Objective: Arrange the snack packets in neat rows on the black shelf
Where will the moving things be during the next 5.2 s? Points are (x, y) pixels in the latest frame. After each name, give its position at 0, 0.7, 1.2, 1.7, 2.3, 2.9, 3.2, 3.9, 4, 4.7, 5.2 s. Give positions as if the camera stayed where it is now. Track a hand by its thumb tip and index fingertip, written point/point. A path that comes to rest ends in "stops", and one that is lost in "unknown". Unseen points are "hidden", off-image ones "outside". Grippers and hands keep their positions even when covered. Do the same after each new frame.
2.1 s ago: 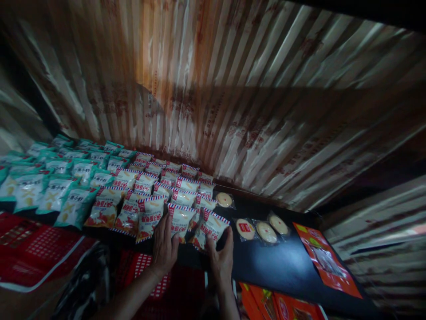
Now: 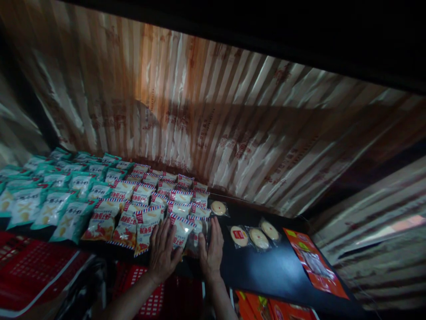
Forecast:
left hand: (178, 245)/(176, 227) (181, 242)/(187, 227) stops
right hand: (202, 235)/(212, 220) (182, 199)/(178, 195) (187, 191)/(183, 190) (188, 188)/(186, 190) (187, 184)/(184, 184) (181, 186)/(180, 188) (179, 194)/(177, 196) (181, 193)/(180, 196) (179, 199)/(180, 202) (225, 214)/(222, 209) (207, 228)/(204, 222)

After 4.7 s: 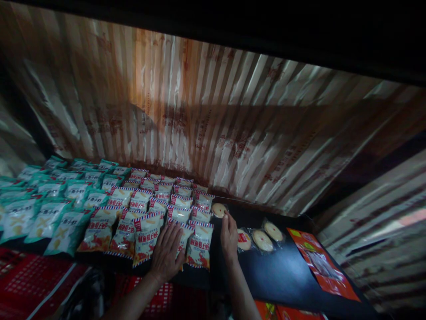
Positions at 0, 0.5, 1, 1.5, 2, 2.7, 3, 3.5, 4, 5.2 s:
right hand: (225, 217)/(222, 212) (207, 232)/(204, 226) (208, 243)/(214, 231) (185, 273)/(185, 254) (176, 274)/(176, 253) (173, 272)/(175, 252) (174, 270)/(175, 251) (174, 271)/(175, 252) (174, 276)/(176, 256) (194, 244)/(198, 228)

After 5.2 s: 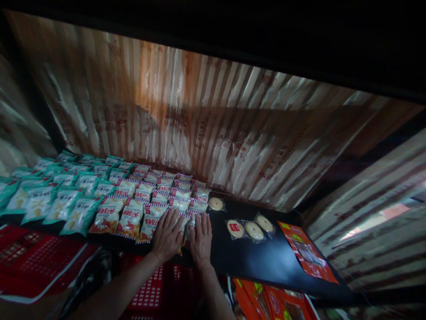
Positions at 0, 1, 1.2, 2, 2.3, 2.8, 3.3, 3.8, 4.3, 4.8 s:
left hand: (180, 233)/(184, 217) (180, 229)/(179, 215) (180, 228)/(179, 212) (82, 218)/(69, 204) (84, 219)/(70, 207) (87, 217)/(75, 206) (87, 217)/(79, 204) (66, 215)/(56, 202) (50, 196)/(28, 190) (47, 198)/(32, 188)
right hand: (193, 229)/(196, 215) (179, 202)/(180, 194) (179, 202)/(180, 194) (99, 206)/(96, 195) (94, 206)/(91, 195) (97, 213)/(98, 199) (98, 215)/(96, 201) (89, 215)/(84, 201) (77, 215)/(70, 204) (80, 216)/(72, 204)

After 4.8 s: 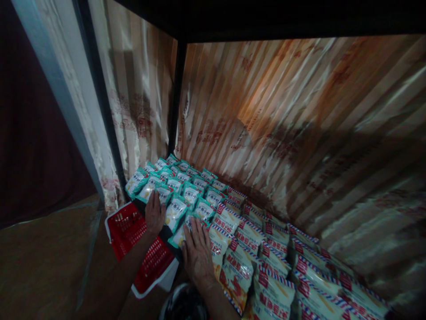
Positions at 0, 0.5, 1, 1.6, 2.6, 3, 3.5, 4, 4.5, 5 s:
left hand: (163, 204)/(157, 191) (156, 196)/(152, 185) (160, 198)/(155, 186) (170, 209)/(166, 195) (186, 252)/(186, 233) (188, 247)/(187, 230) (188, 248)/(186, 231) (192, 252)/(193, 236) (196, 263)/(199, 247) (198, 260)/(204, 247)
right hand: (187, 242)/(184, 226) (183, 244)/(180, 228) (184, 244)/(181, 228) (182, 244)/(181, 228) (201, 259)/(201, 240) (205, 265)/(204, 245) (206, 270)/(204, 251) (213, 305)/(210, 277) (209, 292)/(211, 268) (216, 272)/(218, 254)

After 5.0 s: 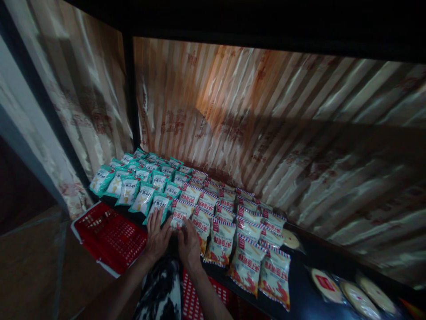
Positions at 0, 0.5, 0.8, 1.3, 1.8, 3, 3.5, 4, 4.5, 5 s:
left hand: (169, 228)/(173, 217) (168, 225)/(168, 211) (166, 223)/(163, 209) (166, 225)/(163, 211) (183, 240)/(185, 223) (214, 262)/(220, 244) (214, 261)/(221, 244) (237, 285)/(246, 271) (236, 280)/(247, 267) (253, 290)/(266, 279)
right hand: (183, 231)/(184, 219) (179, 235)/(181, 220) (177, 240)/(176, 222) (181, 245)/(180, 225) (189, 250)/(194, 233) (213, 261)/(220, 245) (224, 272)/(231, 253) (245, 285)/(251, 267) (248, 287)/(255, 268) (279, 294)/(293, 281)

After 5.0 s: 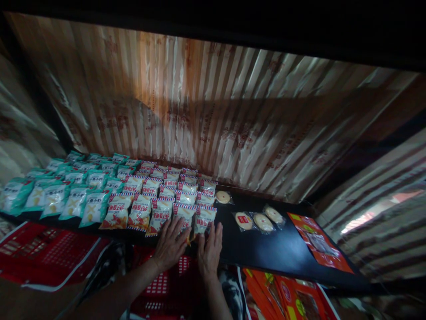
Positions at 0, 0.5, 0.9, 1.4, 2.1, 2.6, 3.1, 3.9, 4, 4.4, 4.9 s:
left hand: (183, 241)/(190, 228) (184, 241)/(190, 226) (184, 241)/(189, 226) (183, 243)/(187, 227) (170, 237)/(173, 221) (163, 231)/(167, 217) (163, 228)/(165, 212) (162, 229)/(166, 213) (163, 230)/(166, 213) (167, 236)/(172, 220) (178, 238)/(184, 222)
right hand: (201, 236)/(211, 223) (199, 233)/(209, 221) (198, 233)/(210, 221) (197, 236)/(210, 223) (185, 233)/(190, 218) (167, 202)/(167, 191) (161, 177)/(162, 174) (171, 182)/(174, 173) (181, 192)/(185, 180) (205, 233)/(218, 221) (204, 225)/(214, 214)

